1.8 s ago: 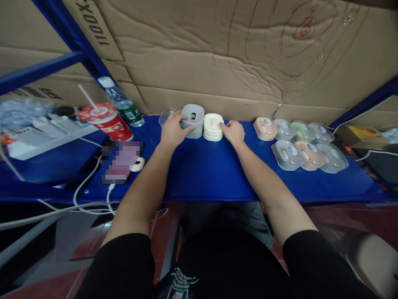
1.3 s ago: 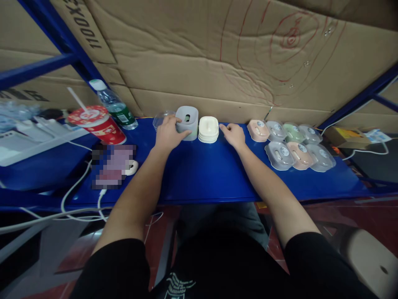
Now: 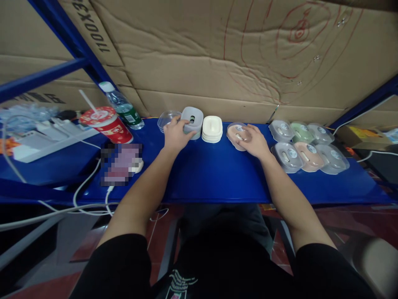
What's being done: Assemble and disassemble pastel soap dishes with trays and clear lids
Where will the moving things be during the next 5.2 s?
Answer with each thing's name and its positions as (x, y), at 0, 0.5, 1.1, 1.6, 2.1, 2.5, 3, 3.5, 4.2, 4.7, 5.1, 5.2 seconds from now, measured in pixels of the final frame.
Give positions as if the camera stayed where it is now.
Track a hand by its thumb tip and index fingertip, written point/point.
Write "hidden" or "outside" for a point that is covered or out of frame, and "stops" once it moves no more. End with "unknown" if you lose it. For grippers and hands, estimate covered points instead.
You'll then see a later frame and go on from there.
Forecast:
pink soap dish: (239, 137) (239, 137) (239, 137) (239, 137) (239, 137) (239, 137) (239, 136) (239, 129) (232, 143) (227, 146) (222, 131) (211, 117)
clear lid: (239, 133) (239, 133) (237, 131) (225, 138) (151, 103) (170, 121) stops
cream tray: hidden hidden hidden hidden hidden hidden hidden hidden (233, 153) (228, 161) stops
left hand: (195, 133)/(190, 124) (192, 130)/(186, 119) (218, 145)/(216, 124) (218, 144)/(218, 134) (139, 116)/(137, 111) (161, 116)/(155, 117) (163, 115)/(158, 119) (203, 132)/(201, 126) (215, 150)/(214, 136) (217, 159)/(216, 138) (215, 142)/(210, 122) (208, 133)/(197, 111)
right hand: (237, 142)/(241, 128) (237, 142)/(240, 130) (245, 134)/(236, 130) (244, 135)/(233, 134) (239, 133)/(243, 123) (237, 138)/(239, 128) (234, 147)/(241, 130) (238, 136)/(243, 123) (234, 151)/(231, 140) (230, 154)/(226, 141) (234, 150)/(236, 117) (233, 148)/(233, 124)

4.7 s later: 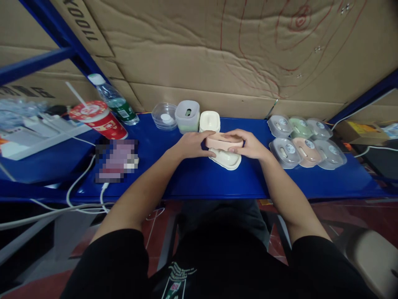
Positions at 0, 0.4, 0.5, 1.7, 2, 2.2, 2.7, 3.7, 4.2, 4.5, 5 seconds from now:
pink soap dish: (224, 142) (219, 126) (207, 112) (188, 106) stops
cream tray: (226, 159) (226, 159) (226, 159) (213, 120) (209, 118) stops
grey soap dish: (286, 154) (286, 154) (286, 154) (286, 154) (286, 154) (286, 154) (286, 154) (286, 154) (286, 154) (227, 150) (224, 148)
clear lid: (287, 149) (287, 149) (287, 149) (287, 149) (287, 149) (287, 149) (287, 149) (228, 137) (187, 123) (160, 114) (159, 116)
left hand: (214, 155)/(214, 133) (211, 138)/(206, 117) (205, 128)/(193, 106) (192, 120)/(185, 108) (193, 120)/(183, 107) (194, 120)/(180, 105) (196, 120)/(179, 102) (214, 145)/(219, 135) unknown
right hand: (227, 150)/(223, 136) (232, 145)/(233, 112) (230, 144)/(230, 119) (222, 121)/(221, 113) (217, 119)/(218, 114) (217, 115)/(222, 113) (250, 133)/(260, 124) (224, 150)/(224, 125) (230, 134)/(235, 115) (224, 152)/(225, 132) (224, 161)/(221, 136)

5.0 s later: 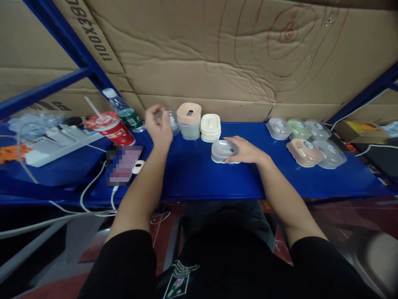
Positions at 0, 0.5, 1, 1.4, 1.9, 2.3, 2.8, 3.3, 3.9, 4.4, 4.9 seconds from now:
grey soap dish: (225, 150) (225, 140) (187, 101) (190, 108) (190, 109) stops
cream tray: hidden (227, 154) (227, 154) (227, 154) (227, 154) (227, 154) (226, 152) (237, 130) (240, 135) (213, 118) (211, 122)
left hand: (168, 114)/(162, 107) (219, 152)/(219, 132) (196, 111)/(174, 94) (198, 118)/(182, 102) (200, 118)/(186, 106) (197, 119)/(185, 107) (200, 121)/(179, 102) (221, 138)/(225, 129) (224, 148)/(226, 145) (213, 132)/(216, 128) (215, 136)/(216, 125)
right hand: (225, 163)/(222, 139) (226, 155)/(225, 128) (228, 150)/(228, 135) (228, 151)/(226, 137) (227, 151)/(226, 138) (227, 151)/(226, 137) (231, 167)/(225, 144) (236, 143)/(240, 122) (249, 128)/(248, 109) (242, 127)/(258, 109) (257, 123)/(270, 113)

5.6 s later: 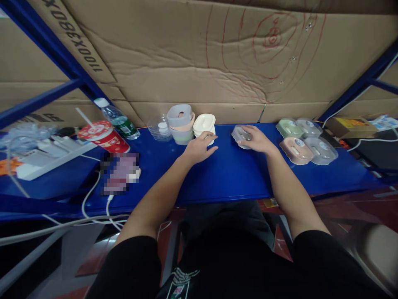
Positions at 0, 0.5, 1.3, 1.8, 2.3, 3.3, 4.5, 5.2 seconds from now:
grey soap dish: (243, 137) (237, 146) (237, 146) (237, 146) (235, 144) (225, 144) hidden (178, 107)
clear lid: (243, 133) (231, 142) (159, 127) stops
cream tray: hidden hidden hidden hidden hidden (224, 158) (224, 158) (225, 143)
left hand: (216, 147)/(217, 137) (218, 147)/(219, 135) (138, 117)/(144, 123) (145, 117)/(146, 123) (199, 132)/(198, 131) (216, 152)/(216, 131) unknown
right hand: (237, 143)/(240, 128) (237, 153)/(227, 139) (247, 123)/(245, 121) (241, 129)/(243, 124) (234, 155)/(231, 136) (232, 150)/(224, 132) (231, 145)/(230, 140) (233, 141)/(233, 143)

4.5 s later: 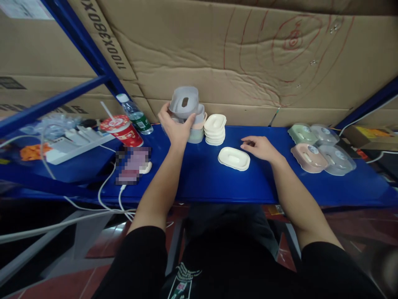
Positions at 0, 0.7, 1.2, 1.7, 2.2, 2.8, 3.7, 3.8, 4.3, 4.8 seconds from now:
cream tray: (234, 158) (235, 144) (217, 119) stops
pink soap dish: (309, 159) (309, 159) (309, 159) (309, 159) (270, 143) (250, 147) (250, 147) (250, 147) (245, 145) (243, 140)
clear lid: (310, 154) (310, 154) (310, 154) (310, 154) (270, 139) (248, 134) (172, 122) stops
cream tray: hidden hidden hidden hidden hidden hidden hidden hidden (254, 157) (237, 157)
right hand: (241, 146)/(240, 142) (242, 143)/(243, 144) (228, 119)/(230, 124) (250, 138)/(260, 126) (260, 144)/(268, 132) (246, 145)/(248, 131) (252, 133)/(251, 130) (248, 140)/(249, 133) (242, 155)/(241, 134) (244, 152)/(238, 131)

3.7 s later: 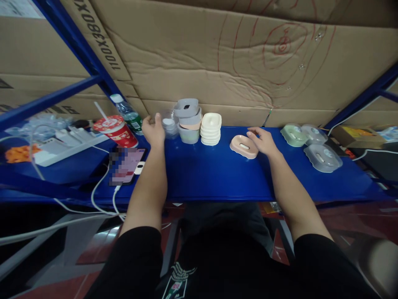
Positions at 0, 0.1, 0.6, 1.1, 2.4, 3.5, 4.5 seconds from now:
pink soap dish: (244, 146) (244, 147) (239, 145) (237, 140) (186, 100) stops
cream tray: hidden hidden (248, 157) (232, 157) (232, 157) (230, 139) (232, 123)
left hand: (156, 112)/(160, 114) (150, 109)/(152, 113) (219, 145)/(217, 132) (223, 159)/(222, 136) (194, 117)/(175, 100) (214, 138)/(217, 127) (223, 138)/(221, 138)
right hand: (246, 133)/(246, 131) (242, 140)/(244, 133) (237, 154)/(236, 135) (238, 151)/(233, 131) (230, 150)/(231, 134) (231, 154)/(232, 129) (252, 123)/(247, 122)

